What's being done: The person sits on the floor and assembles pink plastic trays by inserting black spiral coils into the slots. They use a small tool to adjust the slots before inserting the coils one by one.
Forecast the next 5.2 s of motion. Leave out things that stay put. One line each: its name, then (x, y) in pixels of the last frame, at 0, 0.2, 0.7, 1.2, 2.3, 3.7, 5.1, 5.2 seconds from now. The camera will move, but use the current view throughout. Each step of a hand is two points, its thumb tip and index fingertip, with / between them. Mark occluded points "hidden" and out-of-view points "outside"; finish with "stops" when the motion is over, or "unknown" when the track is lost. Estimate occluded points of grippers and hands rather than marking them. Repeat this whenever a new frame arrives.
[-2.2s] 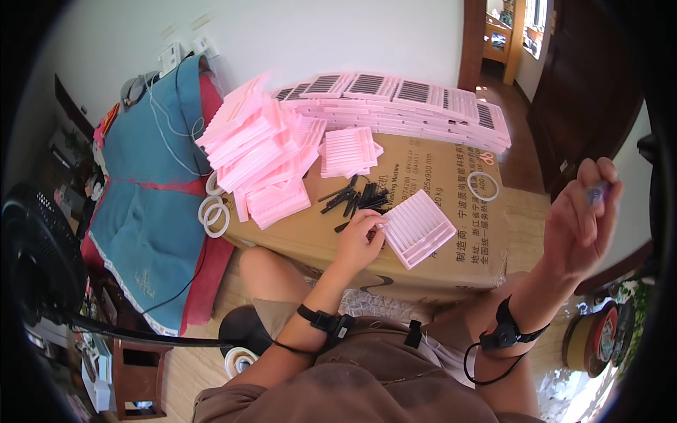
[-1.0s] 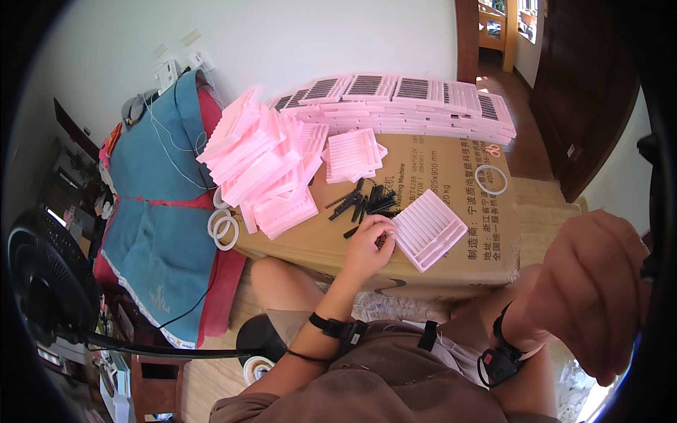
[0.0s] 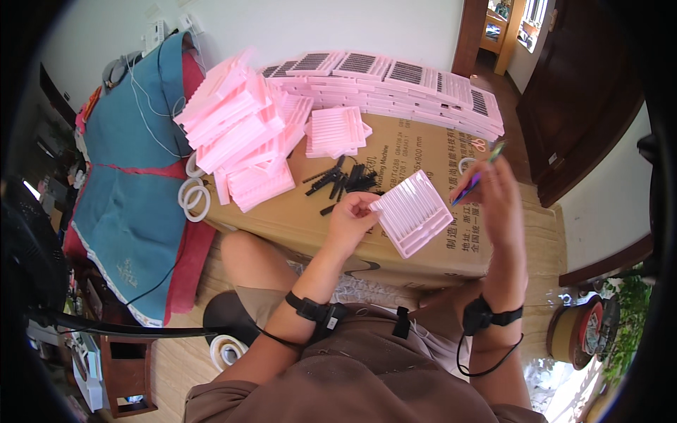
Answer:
iridescent metal tweezers: (477, 174) (417, 202) (399, 211) (396, 206) (406, 210) (422, 199) (429, 207) (434, 197)
left hand: (378, 215)/(376, 201) (378, 209)/(372, 184) (383, 206)/(380, 182) (384, 207)/(389, 187) stops
right hand: (481, 162)/(469, 167) (419, 209)/(412, 198) (401, 218)/(397, 211) (400, 207)/(400, 203) (407, 211)/(408, 206) (423, 200)/(423, 198) (429, 205)/(430, 204) (432, 199)/(433, 198)

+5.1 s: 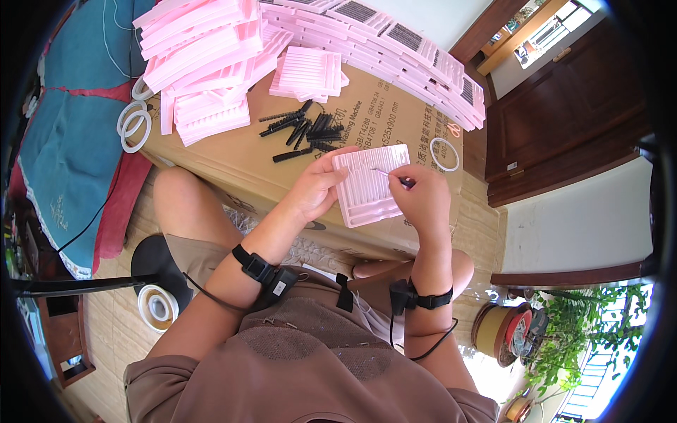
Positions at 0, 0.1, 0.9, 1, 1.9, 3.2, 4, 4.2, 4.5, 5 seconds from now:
iridescent metal tweezers: (395, 177) (403, 168) (392, 171) (386, 170) (388, 174) (406, 172) (407, 173) (402, 178) (418, 180) (406, 178)
left hand: (348, 168)/(357, 149) (349, 169)/(358, 149) (349, 171)/(358, 145) (353, 181)/(363, 144) (348, 189)/(364, 151) stops
right hand: (396, 176)/(396, 174) (401, 170)/(401, 169) (392, 172)/(394, 168) (384, 170)/(386, 166) (388, 174)/(389, 169) (405, 172)/(404, 170) (405, 172)/(406, 170) (399, 178)/(402, 174) (415, 180)/(418, 177) (404, 178)/(405, 175)

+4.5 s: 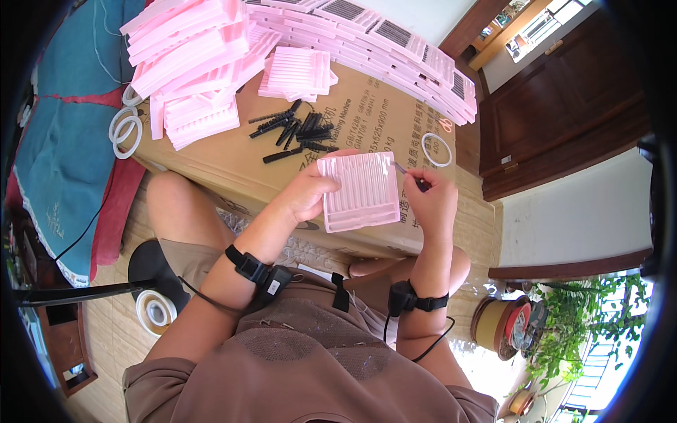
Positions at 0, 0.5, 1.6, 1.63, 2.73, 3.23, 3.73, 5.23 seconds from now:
pink slotted plastic tray: (359, 191) (358, 193) (356, 178) (354, 176) (323, 180) (325, 177) (328, 173) (335, 177)
iridescent metal tweezers: (410, 177) (398, 175) (422, 215) (422, 224) (377, 166) (374, 196) (351, 252) (353, 162)
left hand: (339, 189)/(358, 154) (340, 190)/(359, 156) (333, 179)/(348, 143) (331, 176)/(345, 139) (296, 176)/(325, 141) (297, 173)/(328, 137) (301, 170)/(330, 134) (313, 174)/(342, 139)
right hand: (407, 177)/(410, 173) (396, 175)/(397, 172) (404, 214)/(403, 212) (403, 226)/(402, 224) (375, 170)/(377, 163) (355, 198)/(354, 192) (348, 249)/(347, 244) (356, 166)/(359, 158)

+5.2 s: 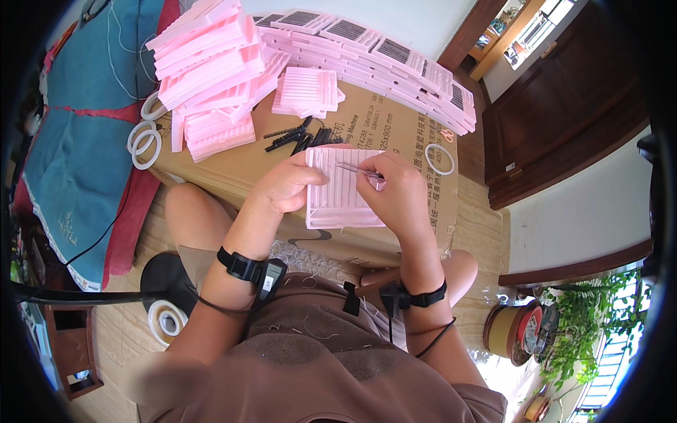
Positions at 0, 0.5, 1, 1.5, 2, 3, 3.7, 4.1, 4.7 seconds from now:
pink slotted plastic tray: (346, 187) (345, 187) (340, 179) (348, 186) (348, 189) (341, 148) (381, 186) stops
iridescent metal tweezers: (362, 171) (362, 174) (382, 213) (362, 205) (357, 166) hidden (400, 140) (405, 144) (405, 144)
bunch of black coil strips: hidden hidden hidden hidden hidden hidden (303, 147) (300, 142) (329, 134)
left hand: (326, 183)/(351, 151) (326, 184)/(351, 150) (318, 155)/(336, 137) (314, 138)/(346, 145) (320, 139)/(353, 144) (296, 129)/(313, 117) (294, 159)/(290, 155) (291, 150)/(289, 141) (321, 137)/(317, 137)
right hand: (364, 175)/(368, 168) (364, 179)/(365, 174) (369, 224)/(366, 219) (346, 212)/(346, 205) (356, 170)/(357, 164) (380, 245)/(382, 230) (396, 143)/(397, 137) (365, 181)/(366, 178) (364, 163)/(366, 161)

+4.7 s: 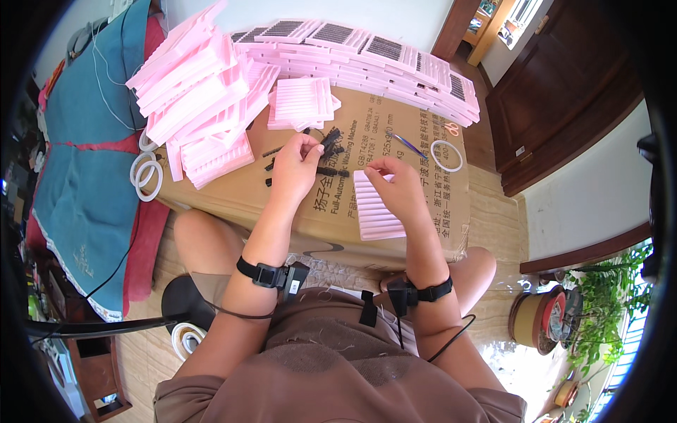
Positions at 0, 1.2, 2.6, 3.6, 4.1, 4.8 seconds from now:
bunch of black coil strips: (328, 145) (336, 176) (338, 160) (346, 168) (346, 170) (352, 168)
black coil strip: hidden (347, 163) (359, 157) (369, 184) (368, 185) (375, 184)
left hand: (321, 149)/(317, 150) (337, 157)/(352, 154) (344, 159)/(347, 170) (354, 177)/(351, 176) (351, 180)/(349, 175) (361, 183)/(349, 176)
right hand: (368, 171)/(370, 167) (348, 169)/(342, 167) (357, 164)/(361, 156) (377, 185)/(379, 183) (376, 185)/(378, 183) (389, 188)/(395, 186)

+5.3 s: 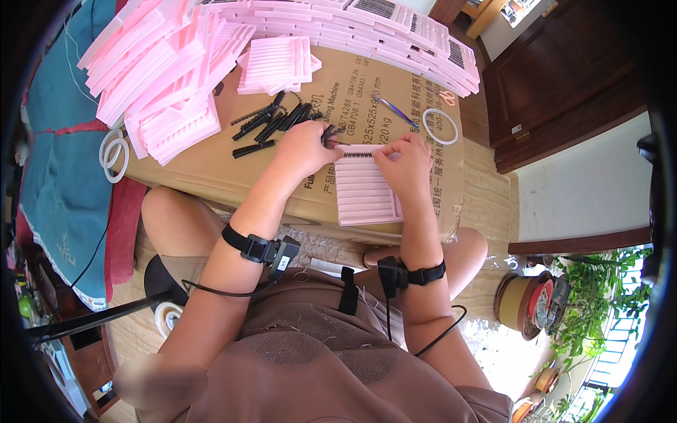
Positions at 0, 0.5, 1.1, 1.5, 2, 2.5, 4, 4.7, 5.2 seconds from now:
bunch of black coil strips: (330, 135) (329, 135) (318, 134) (330, 142) (312, 126) (327, 142) (330, 143) stops
black coil strip: hidden hidden hidden (341, 138) (389, 131) (352, 143) (349, 153) (358, 153) (359, 153)
left hand: (340, 154)/(327, 144) (339, 153)/(327, 142) (340, 141)/(344, 137) (352, 143)/(353, 145) (318, 120)/(326, 133) (337, 153)/(331, 152) (337, 159)/(332, 153) stops
right hand: (378, 154)/(383, 156) (399, 150)/(390, 145) (375, 142)/(372, 140) (343, 134)/(340, 137) (392, 116)/(384, 112) (370, 143)/(364, 144) (357, 158)/(360, 158) (367, 161)/(375, 159) (371, 160)/(380, 158)

